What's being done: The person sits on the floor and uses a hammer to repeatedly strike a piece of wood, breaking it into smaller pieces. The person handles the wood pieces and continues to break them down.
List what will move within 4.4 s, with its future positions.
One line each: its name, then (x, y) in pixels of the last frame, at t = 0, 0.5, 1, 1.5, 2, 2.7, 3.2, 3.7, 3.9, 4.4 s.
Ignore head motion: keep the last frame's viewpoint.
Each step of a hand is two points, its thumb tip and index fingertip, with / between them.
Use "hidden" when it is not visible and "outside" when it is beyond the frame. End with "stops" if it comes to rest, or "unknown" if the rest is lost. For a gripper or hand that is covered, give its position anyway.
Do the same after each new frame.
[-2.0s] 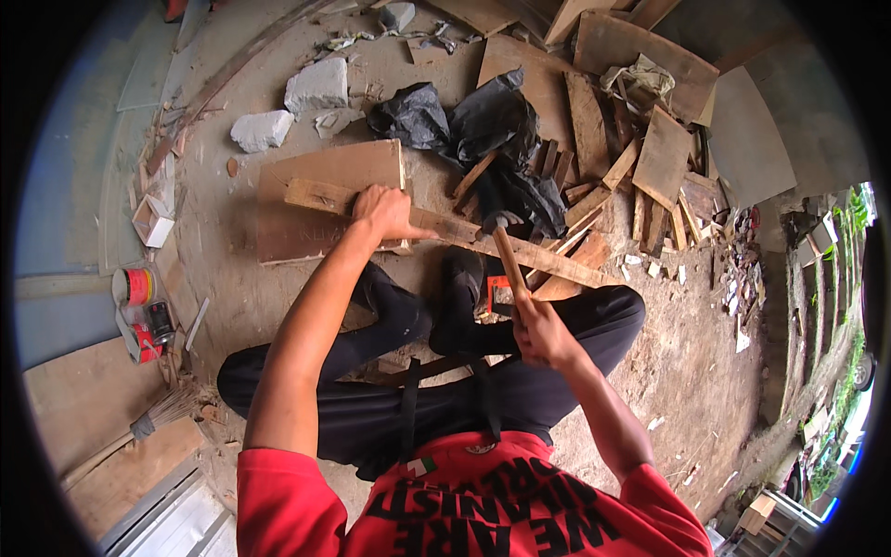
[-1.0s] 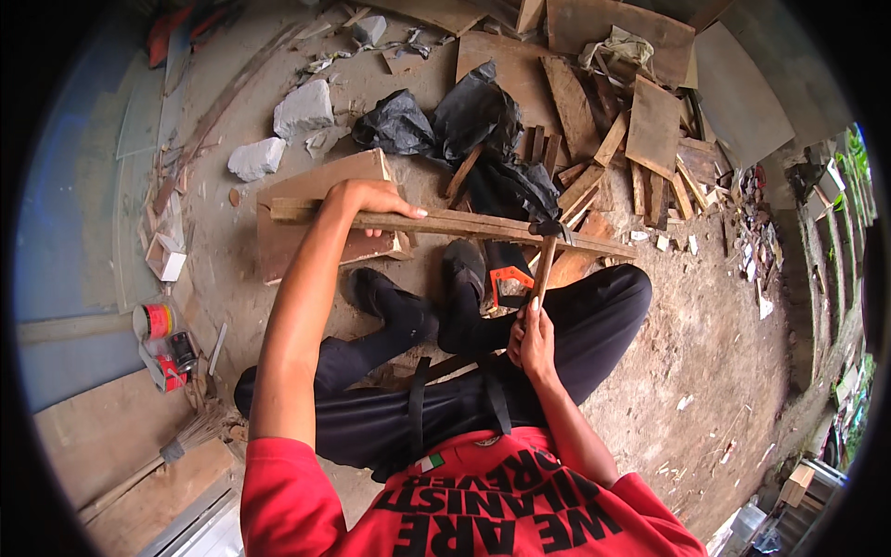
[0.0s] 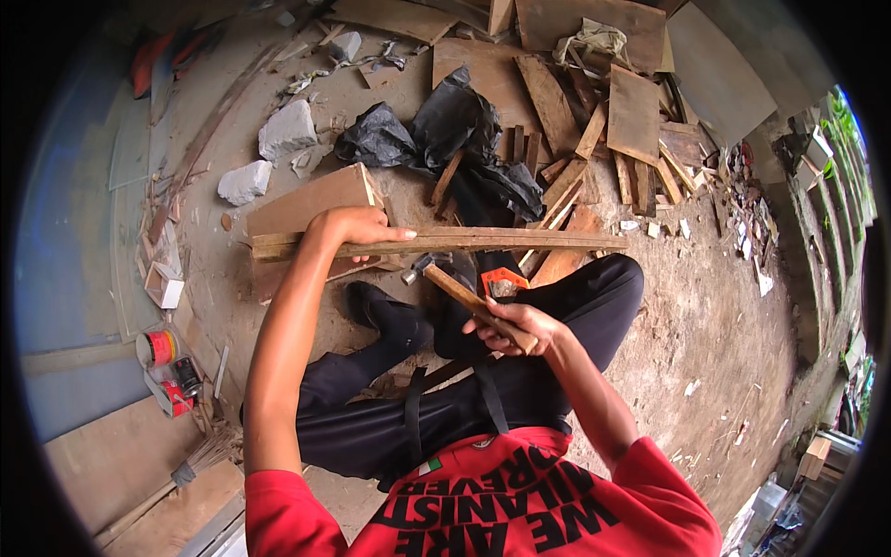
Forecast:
claw hammer with wooden handle: (466, 298) (476, 264) (487, 272) (494, 262) (468, 288) (528, 267) (494, 223) (521, 167) (501, 240) (489, 235)
left hand: (411, 237)/(374, 246) (398, 229)/(370, 247) (393, 239)/(366, 250) (374, 258)/(336, 242) (382, 265)/(335, 261) (378, 244)/(348, 209) (391, 221)/(355, 220) (391, 210)/(361, 227) (390, 209)/(361, 227) (381, 208)/(362, 225)
right hand: (492, 299)/(469, 330) (523, 307)/(507, 316) (523, 286)/(523, 293) (529, 263)/(537, 271) (492, 302)/(504, 317) (525, 317)/(529, 315) (518, 245)/(503, 264) (538, 195)/(525, 225) (526, 246)/(523, 276) (523, 254)/(519, 288)

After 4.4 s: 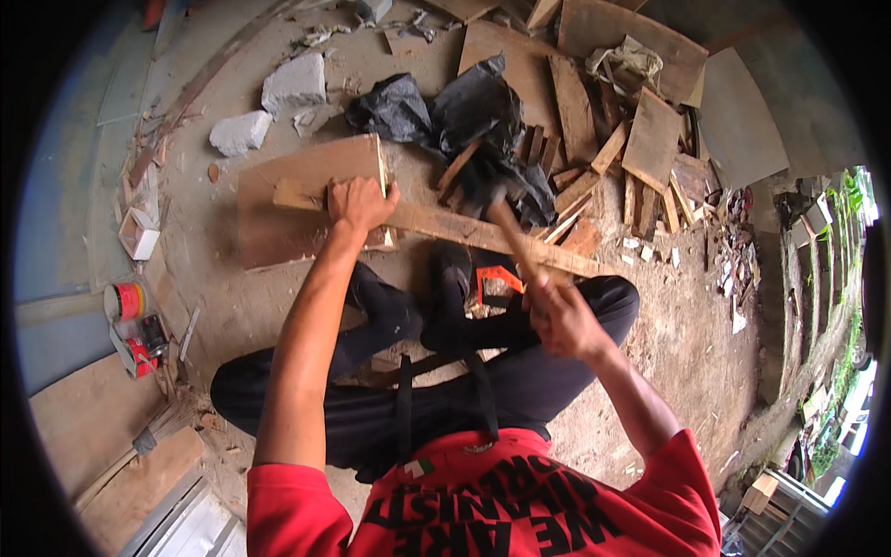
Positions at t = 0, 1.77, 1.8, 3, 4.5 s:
claw hammer with wooden handle: (514, 242) (519, 296) (501, 291) (529, 270) (548, 281)
right hand: (546, 270)/(532, 301) (515, 316)/(487, 334) (509, 317)/(483, 337) (527, 302)/(497, 315) (538, 311)/(498, 317)

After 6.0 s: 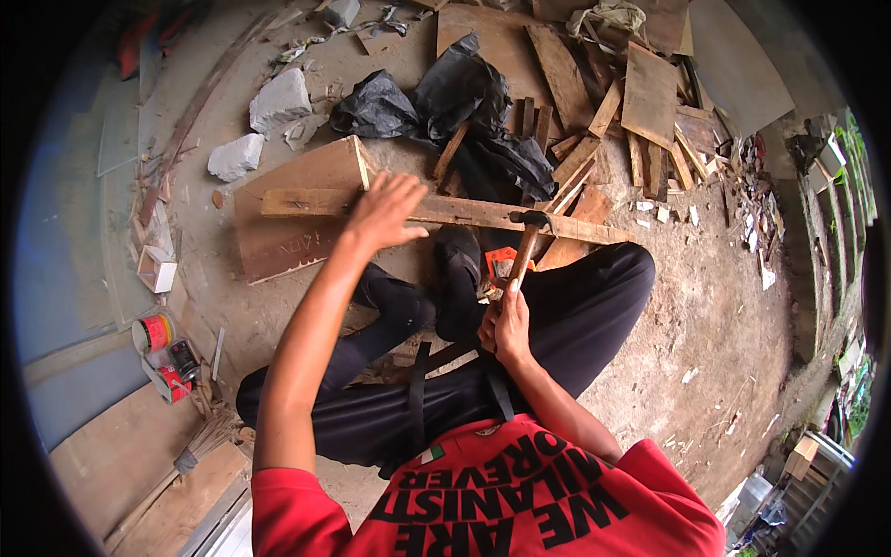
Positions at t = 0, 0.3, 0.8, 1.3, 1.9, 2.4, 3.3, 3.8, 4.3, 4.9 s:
claw hammer with wooden handle: (522, 258) (501, 261) (542, 259) (497, 256) (547, 251) (482, 263) (515, 267) (541, 250) (540, 258) (574, 234)
left hand: (420, 222)/(413, 182) (425, 218)/(428, 198) (422, 215)/(424, 204) (422, 216)/(426, 202) (423, 220)/(424, 200) (421, 218)/(427, 196) stops
right hand: (514, 283)/(493, 290) (499, 287)/(484, 306) (518, 283)/(494, 298) (509, 282)/(491, 307) (530, 276)/(499, 293) (493, 292)/(475, 315) (525, 287)/(503, 313) (548, 274)/(525, 300) (548, 281)/(527, 307) (570, 262)/(540, 284)

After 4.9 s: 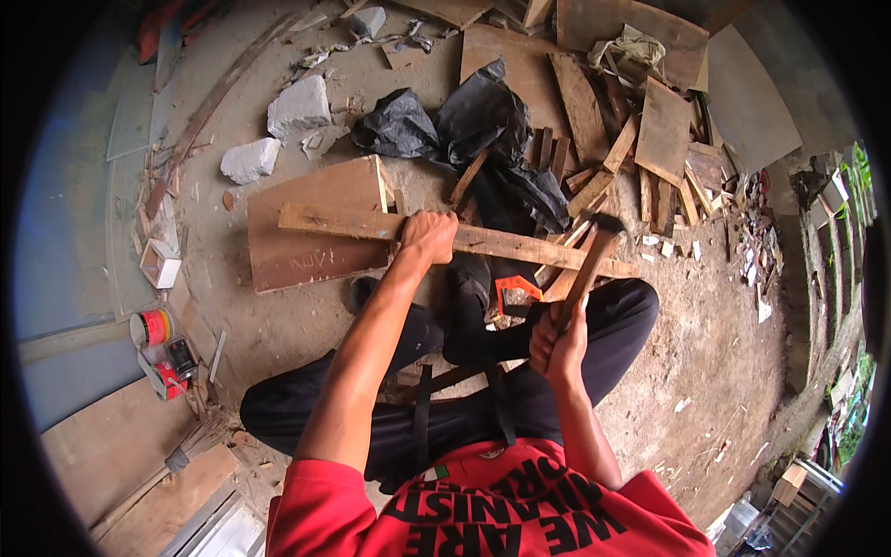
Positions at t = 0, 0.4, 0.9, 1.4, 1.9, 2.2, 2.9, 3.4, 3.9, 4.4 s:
claw hammer with wooden handle: (586, 272) (572, 275) (564, 273) (582, 278) (581, 277) (516, 297) (505, 282) (543, 280) (549, 279) (562, 271)
right hand: (580, 298)/(550, 317) (571, 306)/(546, 330) (564, 310)/(536, 333) (578, 302)/(550, 326) (582, 304)/(555, 326) (528, 316)/(511, 338) (521, 315)/(499, 344) (550, 311)/(521, 337) (555, 314)/(524, 338) (561, 313)/(525, 325)

